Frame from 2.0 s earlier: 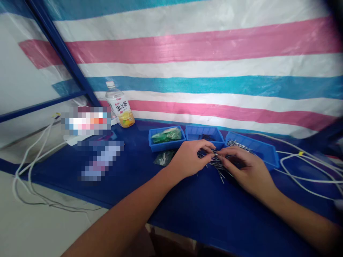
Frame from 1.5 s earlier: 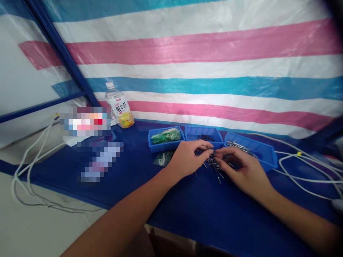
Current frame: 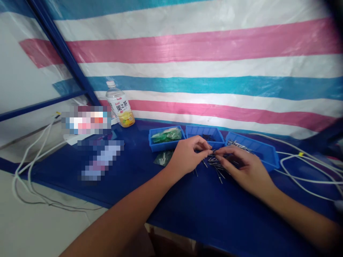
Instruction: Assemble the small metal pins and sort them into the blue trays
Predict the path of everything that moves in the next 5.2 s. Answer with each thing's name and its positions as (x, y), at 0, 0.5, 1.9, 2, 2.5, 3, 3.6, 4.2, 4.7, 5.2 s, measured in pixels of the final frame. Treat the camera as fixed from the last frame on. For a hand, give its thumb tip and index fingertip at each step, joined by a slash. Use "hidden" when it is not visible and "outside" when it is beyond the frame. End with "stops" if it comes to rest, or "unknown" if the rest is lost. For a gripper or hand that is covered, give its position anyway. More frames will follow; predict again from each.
thin metal pin: hidden hidden hidden hidden hidden (209, 152) (213, 149) (215, 151) (238, 138) hidden
left hand: (213, 153)/(210, 151) (213, 155)/(215, 151) (218, 155)/(221, 149) (217, 155)/(220, 149) (216, 157)/(206, 154) (215, 157)/(211, 153) (215, 153)/(212, 141) (216, 154)/(214, 143) (211, 154)/(214, 144) (212, 156)/(214, 153)
right hand: (219, 157)/(215, 155) (222, 155)/(219, 153) (219, 157)/(220, 155) (217, 160)/(217, 155) (223, 155)/(220, 148) (219, 158)/(216, 159) (219, 158)/(218, 156) (218, 161)/(213, 160) (235, 144)/(227, 146) (215, 172)/(210, 163)

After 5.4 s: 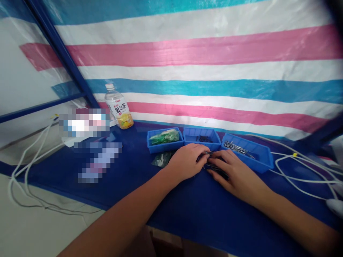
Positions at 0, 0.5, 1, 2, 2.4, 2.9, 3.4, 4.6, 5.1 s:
left hand: (208, 157)/(212, 154) (210, 157)/(213, 152) (205, 153)/(210, 149) (209, 157)/(214, 152) (211, 156)/(215, 149) (213, 153)/(215, 144) (211, 154)/(218, 150) (214, 159)/(212, 147) (213, 155)/(217, 151)
right hand: (211, 172)/(202, 162) (213, 163)/(206, 163) (212, 163)/(204, 158) (220, 156)/(219, 152) (216, 159)/(215, 155) (219, 158)/(215, 148) (217, 159)/(216, 155) (216, 161)/(217, 157) (218, 157)/(217, 154)

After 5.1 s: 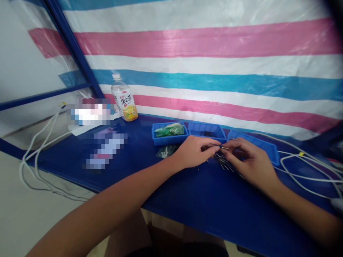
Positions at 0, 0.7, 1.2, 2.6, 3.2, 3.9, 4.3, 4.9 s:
left hand: (218, 149)/(222, 146) (215, 151)/(212, 147) (217, 150)/(220, 138) (205, 150)/(213, 150) (212, 145)/(221, 140) (216, 150)/(223, 141) (223, 153)/(225, 141) (218, 150)/(226, 147)
right hand: (223, 151)/(222, 149) (221, 153)/(220, 146) (218, 155)/(214, 155) (230, 150)/(225, 153) (227, 153)/(226, 143) (228, 154)/(225, 150) (223, 160)/(224, 156) (227, 153)/(225, 150)

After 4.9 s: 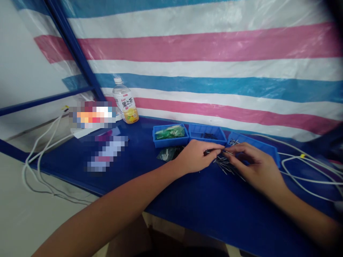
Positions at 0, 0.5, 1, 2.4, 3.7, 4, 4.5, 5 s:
left hand: (219, 152)/(226, 149) (218, 149)/(217, 145) (218, 151)/(215, 146) (209, 158)/(214, 156) (220, 148)/(223, 144) (227, 156)/(228, 151) (228, 155)/(227, 150) (227, 159)/(226, 148)
right hand: (228, 155)/(226, 153) (224, 160)/(220, 152) (226, 156)/(221, 148) (237, 145)/(229, 156) (225, 158)/(225, 154) (225, 159)/(228, 156) (224, 161)/(229, 156) (229, 154)/(227, 146)

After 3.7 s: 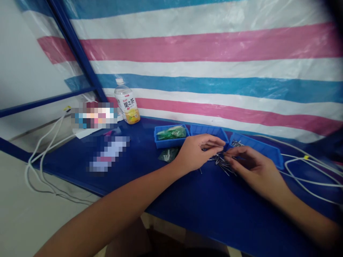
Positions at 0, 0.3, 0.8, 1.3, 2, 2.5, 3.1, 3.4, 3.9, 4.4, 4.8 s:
thin metal pin: hidden hidden hidden hidden hidden hidden hidden hidden (222, 151) (220, 153) (229, 145)
left hand: (222, 149)/(225, 145) (229, 157)/(230, 152) (230, 156)/(229, 151) (229, 160)/(228, 149) (225, 155)/(226, 151) (228, 157)/(228, 145) (223, 155)/(230, 151) (221, 152)/(227, 150) (223, 153)/(214, 145) (225, 159)/(226, 147) (227, 156)/(226, 142)
right hand: (227, 159)/(227, 155) (227, 160)/(231, 157) (226, 162)/(232, 157) (232, 155)/(229, 147) (227, 158)/(226, 157) (230, 159)/(228, 147) (225, 163)/(226, 157) (226, 162)/(223, 156) (231, 157)/(228, 150) (225, 162)/(220, 161) (229, 155)/(226, 161)

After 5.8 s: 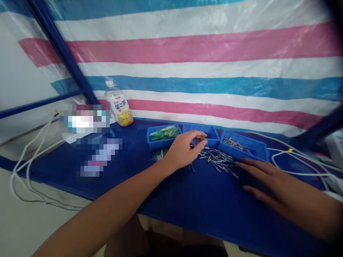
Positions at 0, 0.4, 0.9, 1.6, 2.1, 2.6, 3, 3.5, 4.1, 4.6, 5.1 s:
pile of small metal pins: (218, 159) (218, 159) (207, 154) (202, 160) stops
left hand: (207, 141)/(210, 138) (207, 141)/(211, 139) (208, 144)/(211, 141) (206, 146)/(212, 144) (207, 151)/(216, 146) (209, 146)/(212, 143) (206, 142)/(204, 136) (210, 152)/(212, 145) (216, 155)/(215, 137) (211, 150)/(216, 146) (212, 152)/(216, 147)
right hand: (249, 186)/(235, 164) (243, 182)/(227, 165) (231, 171)/(203, 156) (220, 159)/(205, 149) (218, 158)/(214, 154) (215, 159)/(207, 151) (218, 157)/(213, 151) (217, 156)/(214, 154) (219, 158)/(217, 144) (218, 155)/(215, 152) (217, 156)/(214, 153)

